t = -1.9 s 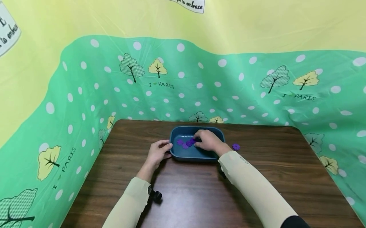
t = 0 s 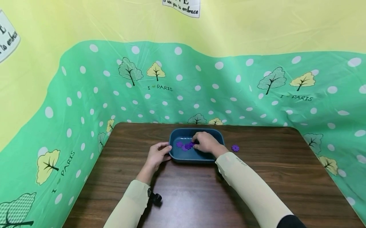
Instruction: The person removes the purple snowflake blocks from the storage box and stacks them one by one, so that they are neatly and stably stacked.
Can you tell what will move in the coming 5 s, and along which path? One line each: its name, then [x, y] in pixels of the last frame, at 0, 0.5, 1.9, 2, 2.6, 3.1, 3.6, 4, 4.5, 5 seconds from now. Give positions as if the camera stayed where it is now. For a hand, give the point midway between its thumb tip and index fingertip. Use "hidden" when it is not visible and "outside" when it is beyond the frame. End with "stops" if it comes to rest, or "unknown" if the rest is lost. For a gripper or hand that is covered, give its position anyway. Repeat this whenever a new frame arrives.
purple snowflake block: [192, 144] [193, 143] [219, 137] [221, 138] [234, 142] [236, 147] stops
right hand: [198, 145] [199, 143] [225, 139] [227, 139] [241, 143] [244, 148] stops

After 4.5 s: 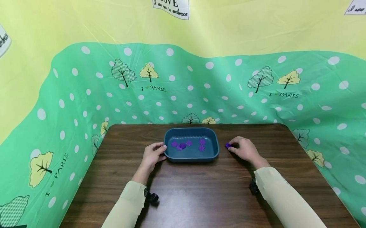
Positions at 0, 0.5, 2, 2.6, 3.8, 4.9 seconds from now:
right hand: [235, 147] [236, 147] [211, 134] [199, 139] [192, 144] [192, 145]

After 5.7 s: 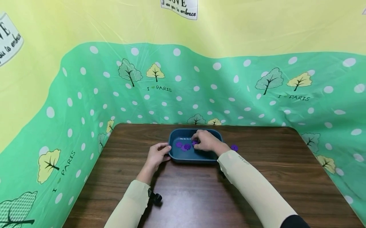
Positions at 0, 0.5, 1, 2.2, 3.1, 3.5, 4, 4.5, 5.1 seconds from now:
purple snowflake block: [194, 143] [199, 141] [207, 140] [234, 142] [235, 147] stops
right hand: [198, 144] [203, 142] [212, 141] [239, 143] [241, 148] [241, 148] [240, 148] [242, 145] [232, 136]

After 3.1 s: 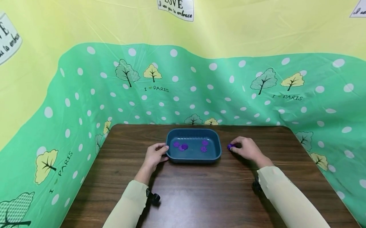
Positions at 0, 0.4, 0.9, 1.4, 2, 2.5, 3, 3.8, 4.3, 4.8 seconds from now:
right hand: [238, 147] [237, 147] [237, 147] [238, 144] [228, 135] [212, 137] [198, 141] [189, 147] stops

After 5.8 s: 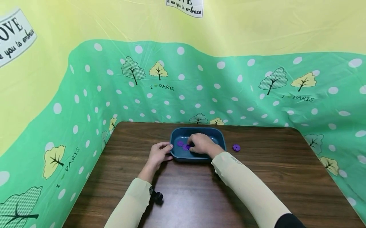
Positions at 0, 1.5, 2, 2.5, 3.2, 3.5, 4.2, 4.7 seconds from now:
purple snowflake block: [189, 147] [208, 137] [220, 136] [232, 140] [237, 146] stops
right hand: [194, 148] [213, 138] [226, 137] [238, 141] [244, 146] stops

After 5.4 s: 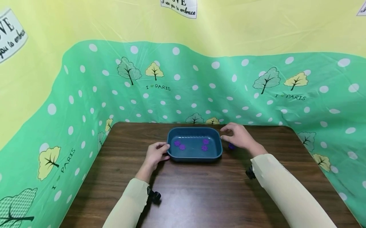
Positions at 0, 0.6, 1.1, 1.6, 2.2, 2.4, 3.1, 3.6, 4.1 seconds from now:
right hand: [227, 135] [202, 139] [190, 144] [187, 147] [186, 149] [186, 149] [186, 149] [186, 148] [190, 144]

